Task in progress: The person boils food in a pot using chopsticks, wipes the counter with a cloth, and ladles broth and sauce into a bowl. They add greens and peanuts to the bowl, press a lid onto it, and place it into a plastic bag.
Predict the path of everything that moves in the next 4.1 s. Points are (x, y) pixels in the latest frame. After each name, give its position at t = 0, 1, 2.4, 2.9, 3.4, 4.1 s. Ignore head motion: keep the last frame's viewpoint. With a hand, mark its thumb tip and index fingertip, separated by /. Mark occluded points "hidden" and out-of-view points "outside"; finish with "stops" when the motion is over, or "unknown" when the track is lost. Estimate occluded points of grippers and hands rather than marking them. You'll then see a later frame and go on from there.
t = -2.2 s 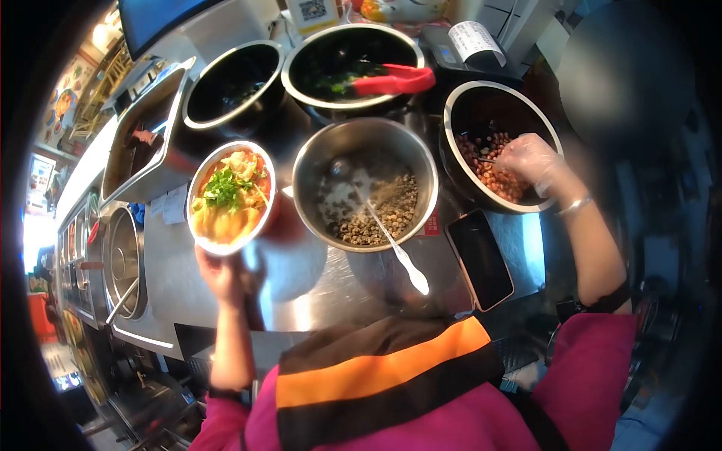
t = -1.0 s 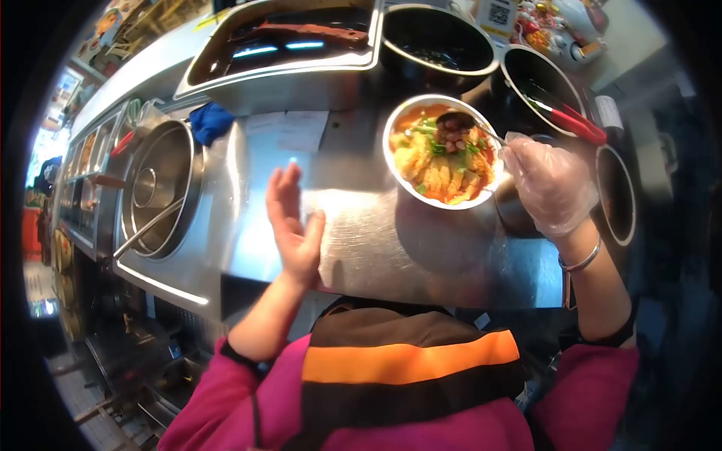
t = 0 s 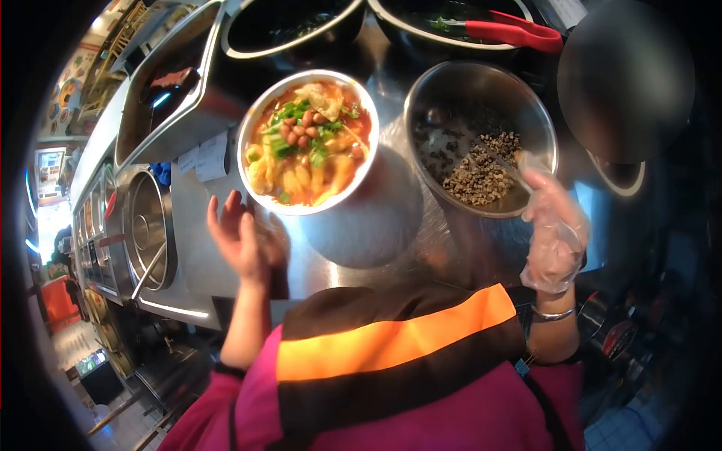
long-handled metal spoon: (507, 169) (455, 107) hidden hidden hidden hidden
right hand: (546, 200)/(547, 174) (637, 189)/(588, 185) unknown

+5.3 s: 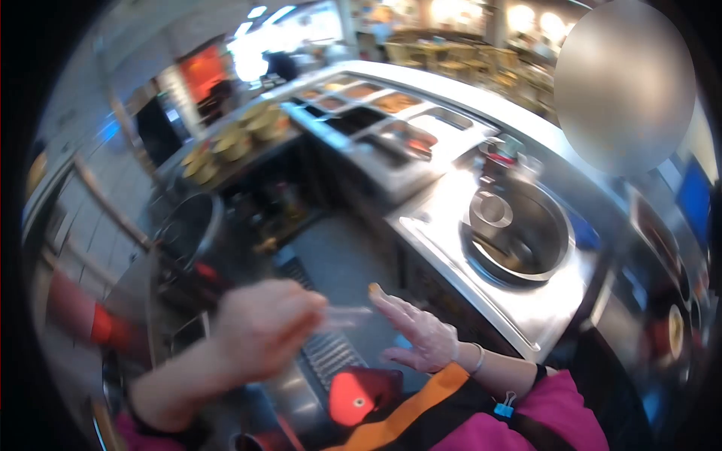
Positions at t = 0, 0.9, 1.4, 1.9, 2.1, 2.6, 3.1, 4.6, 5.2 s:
clear plastic lid: (336, 317) (674, 339) (670, 334) (666, 339) (665, 339) (666, 339) (665, 340) (674, 329) (669, 334)
left hand: (309, 319)/(314, 308) (675, 312)/(678, 307) (670, 308)/(670, 307) (663, 319)/(662, 315) (662, 320)/(662, 315) (672, 306)/(668, 316) (671, 312)/(665, 319) (666, 324)/(664, 328) (670, 315)/(667, 319)
right hand: (396, 344)/(390, 298) (679, 361)/(684, 351) (679, 349)/(680, 346) (677, 350)/(673, 346) (676, 350)/(670, 347) (675, 359)/(672, 350) (673, 355)/(673, 348) (667, 349)/(678, 325) (666, 353)/(678, 326)

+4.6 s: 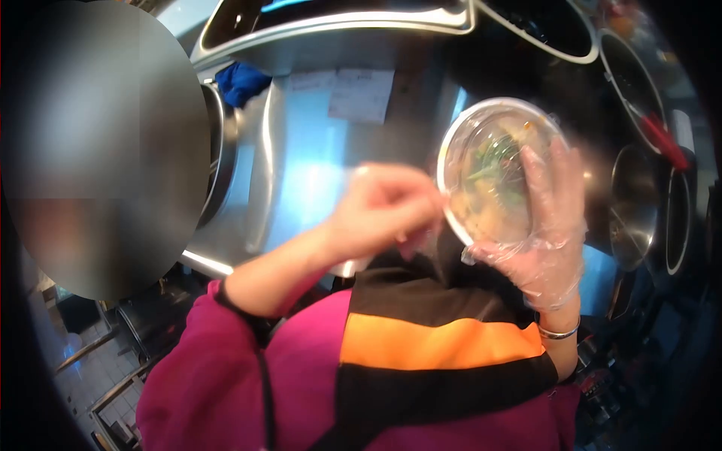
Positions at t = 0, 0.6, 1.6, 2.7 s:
clear plastic lid: (503, 175) (504, 174) (507, 191) (498, 176)
left hand: (426, 185)/(428, 192) (505, 103)/(507, 109) unknown
right hand: (480, 248)/(528, 152) (492, 249)/(525, 158) (502, 242)/(538, 160) (554, 136)/(540, 129)

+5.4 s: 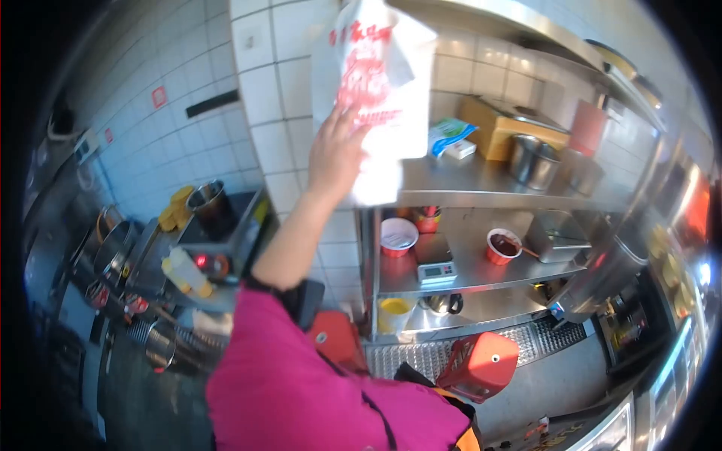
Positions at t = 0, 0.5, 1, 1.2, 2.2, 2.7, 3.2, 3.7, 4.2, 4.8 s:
white plastic bag with red print: hidden (365, 112) (497, 396) (561, 448) outside outside outside outside hidden hidden

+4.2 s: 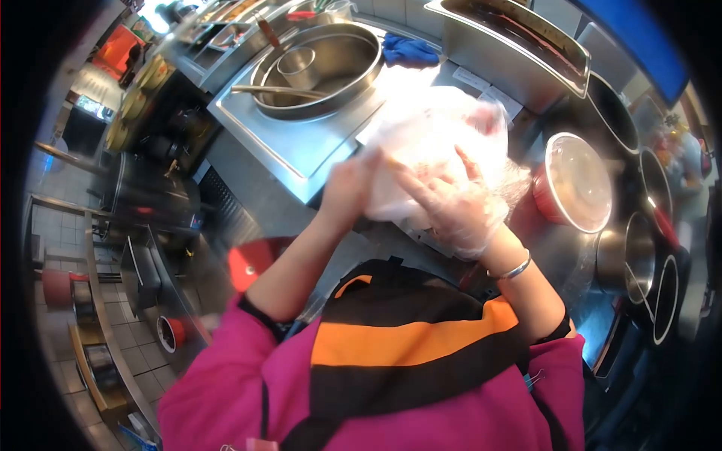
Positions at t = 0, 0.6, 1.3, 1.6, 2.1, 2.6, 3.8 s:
red and white takeaway bowl of food: (572, 184) (572, 184) (572, 184) (572, 184) (572, 184) (572, 184) (580, 139)
clear plastic lid: (579, 182) (579, 182) (579, 182) (579, 182) (579, 182) (579, 182) (582, 138)
white plastic bag with red print: (438, 152) (467, 139) (487, 113) (471, 114) (476, 110) (478, 116) (490, 123)
left hand: (366, 145)/(384, 163) (452, 146)/(473, 136) (478, 108)/(486, 108) (444, 143)/(492, 136) (471, 120)/(493, 128) (444, 128)/(470, 128) (576, 82)/(573, 95)
right hand: (435, 205)/(416, 177) (476, 206)/(470, 192) (540, 192)/(550, 217) (487, 159)/(489, 161) (458, 162)/(461, 148) (469, 170)/(476, 167) (576, 201)/(604, 161)

